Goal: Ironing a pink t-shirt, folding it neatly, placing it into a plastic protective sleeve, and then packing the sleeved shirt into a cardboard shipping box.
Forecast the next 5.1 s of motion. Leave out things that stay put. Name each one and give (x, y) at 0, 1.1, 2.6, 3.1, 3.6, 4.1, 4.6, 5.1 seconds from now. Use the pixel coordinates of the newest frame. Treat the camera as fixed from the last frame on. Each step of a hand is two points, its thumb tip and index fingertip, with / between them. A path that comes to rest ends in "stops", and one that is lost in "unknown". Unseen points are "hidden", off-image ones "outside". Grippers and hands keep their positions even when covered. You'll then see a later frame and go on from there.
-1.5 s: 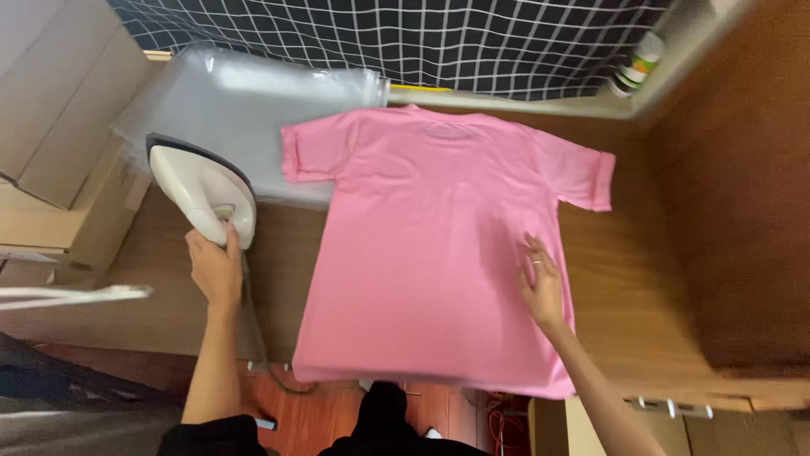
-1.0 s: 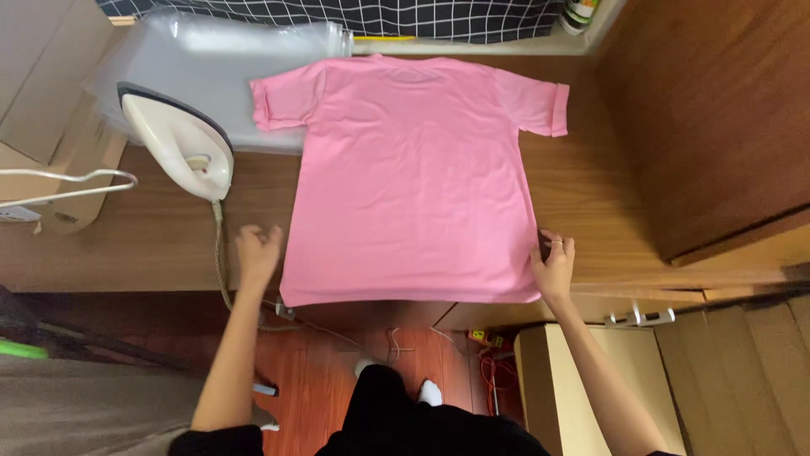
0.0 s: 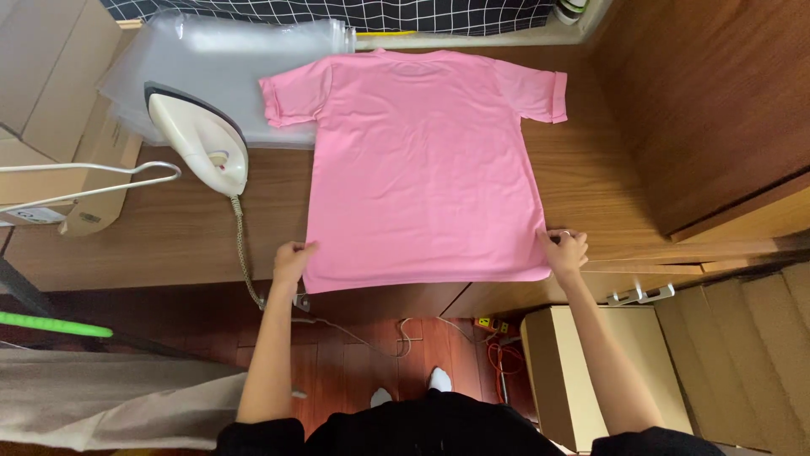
white clothes iron: (200, 142) (200, 142) (200, 142) (202, 131) (329, 180) (401, 204) (473, 214) (547, 216)
pink t-shirt: (424, 171) (427, 151) stops
left hand: (320, 244)/(311, 249) (314, 206)/(316, 200) (257, 202)/(225, 200) (224, 150)/(207, 145) (322, 138)/(330, 145) (369, 188)/(364, 175) (381, 196)/(372, 177) (383, 199)/(374, 179)
right hand: (538, 232)/(547, 237) (543, 192)/(548, 196) (498, 195)/(505, 175) (457, 197)/(455, 188) (346, 171)/(351, 164) (392, 204)/(401, 190) (473, 215)/(478, 206) (543, 215)/(564, 207)

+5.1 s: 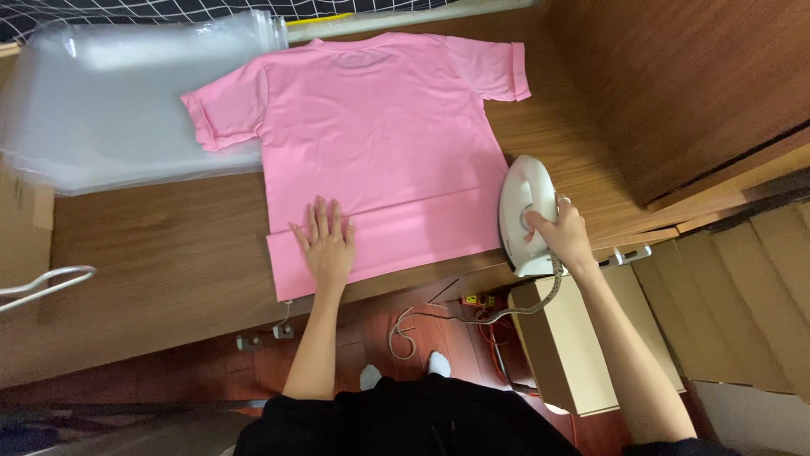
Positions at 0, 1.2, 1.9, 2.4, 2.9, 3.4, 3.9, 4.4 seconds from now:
white clothes iron: (528, 215) (558, 220) (472, 227) (385, 255) (275, 292) (136, 257) (125, 189) (127, 202)
left hand: (351, 222)/(336, 201) (353, 223)/(337, 202) (489, 214)/(475, 225) (395, 229)/(389, 240) (265, 273)/(266, 280) (154, 268)/(151, 274) (155, 220)/(129, 222) (163, 223)/(145, 234)
right hand: (525, 217)/(545, 203) (553, 218)/(573, 201) (489, 218)/(498, 231) (456, 226)/(460, 203) stops

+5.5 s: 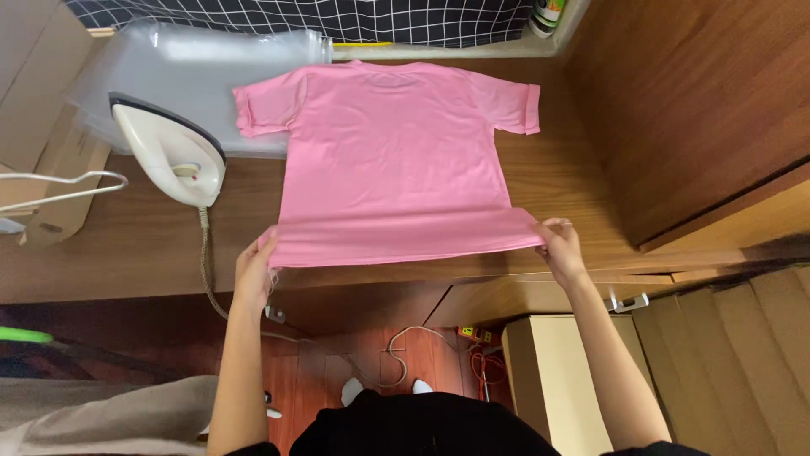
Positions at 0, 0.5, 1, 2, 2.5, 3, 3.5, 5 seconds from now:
pink t-shirt: (395, 167) (398, 180) (391, 144) stops
left hand: (278, 230)/(276, 233) (274, 249)/(277, 245) (256, 185)/(264, 185) (294, 135)/(285, 126) (284, 125)/(280, 124) (387, 153)/(391, 132) (326, 155)/(316, 139) (267, 111)/(243, 98)
right hand: (533, 222)/(543, 221) (538, 244)/(527, 234) (541, 189)/(528, 176) (488, 131)/(496, 133) (504, 123)/(507, 130) (384, 168)/(382, 149) (448, 142)/(455, 124) (379, 108)/(383, 99)

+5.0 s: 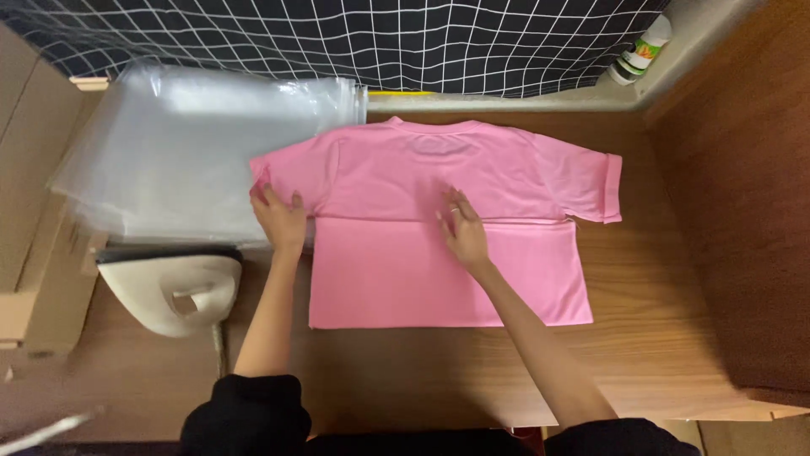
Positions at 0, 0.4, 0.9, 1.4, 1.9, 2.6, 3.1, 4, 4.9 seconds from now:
pink t-shirt: (443, 223) (448, 227) (445, 225) (453, 228) (488, 231) (484, 230) (486, 231) (490, 221) (489, 230)
left hand: (296, 195)/(268, 183) (270, 181)/(252, 192) (334, 168)/(322, 149) (325, 274)/(317, 267) (448, 267)/(436, 260) (464, 275)/(448, 278) (445, 194)/(433, 167) (393, 158)/(389, 148) (549, 264)/(538, 260)
right hand: (436, 214)/(441, 201) (424, 224)/(433, 199) (339, 149)/(337, 159) (357, 168)/(362, 162) (479, 148)/(486, 145) (501, 180)/(504, 172) (503, 184)/(507, 172) (437, 174)/(453, 150) (561, 280)/(579, 267)

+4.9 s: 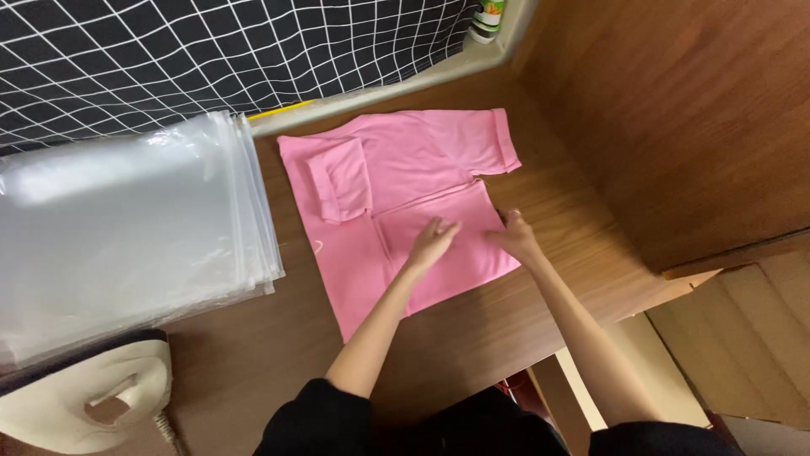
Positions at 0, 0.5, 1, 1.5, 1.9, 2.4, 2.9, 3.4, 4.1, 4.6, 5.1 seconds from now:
pink t-shirt: (402, 213) (395, 214) (391, 213) (375, 224) (375, 218) (374, 222) (377, 223) (374, 229) (373, 222) (375, 214) (373, 223)
left hand: (464, 225)/(456, 225) (464, 212)/(451, 206) (455, 204)/(445, 191) (416, 220)/(400, 216) (399, 233)/(389, 232) (391, 234)/(383, 240) (321, 189)/(301, 194) (316, 169)/(306, 175) (300, 191)/(294, 195) (317, 159)/(308, 155) (392, 179)/(378, 162)
right hand: (483, 235)/(495, 217) (501, 192)/(494, 190) (498, 129)/(481, 132) (364, 158)/(363, 153) (398, 194)/(392, 177) (399, 238)/(400, 203) (401, 218)/(404, 202) (404, 208)/(404, 199) (369, 184)/(371, 173) (397, 137)/(393, 119) (422, 150)/(414, 139)

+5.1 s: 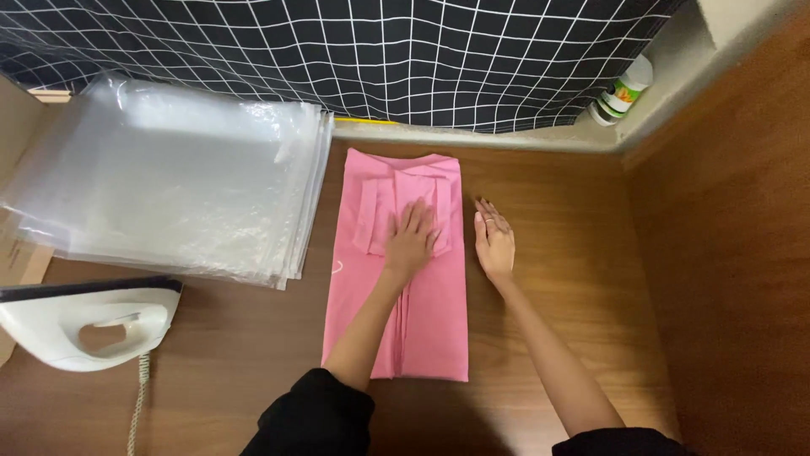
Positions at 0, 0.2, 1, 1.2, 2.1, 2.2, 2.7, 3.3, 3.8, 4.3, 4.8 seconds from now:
pink t-shirt: (400, 266) (398, 268) (399, 265) (399, 275) (394, 302) (395, 299) (392, 304) (392, 304) (392, 304) (404, 287) (482, 276)
clear plastic sleeve: (180, 180) (180, 180) (180, 180) (180, 180) (180, 180) (180, 180) (180, 180) (180, 180) (180, 180) (174, 180) (200, 191)
left hand: (437, 231)/(432, 208) (410, 233)/(413, 215) (344, 339)/(359, 325) (342, 321)/(332, 330) (328, 256)/(335, 256) (324, 254)/(334, 255) (338, 270)/(323, 249) (349, 297)/(340, 272) (276, 258)/(258, 239) (256, 239)/(256, 242) (337, 219)/(336, 225)
right hand: (478, 217)/(475, 202) (473, 250)/(472, 231) (451, 354)/(440, 331) (461, 329)/(456, 328) (451, 259)/(452, 259) (457, 254)/(456, 256) (439, 276)/(457, 259) (438, 303)/(446, 284) (421, 277)/(428, 246) (357, 293)/(352, 263) (438, 266)/(442, 238)

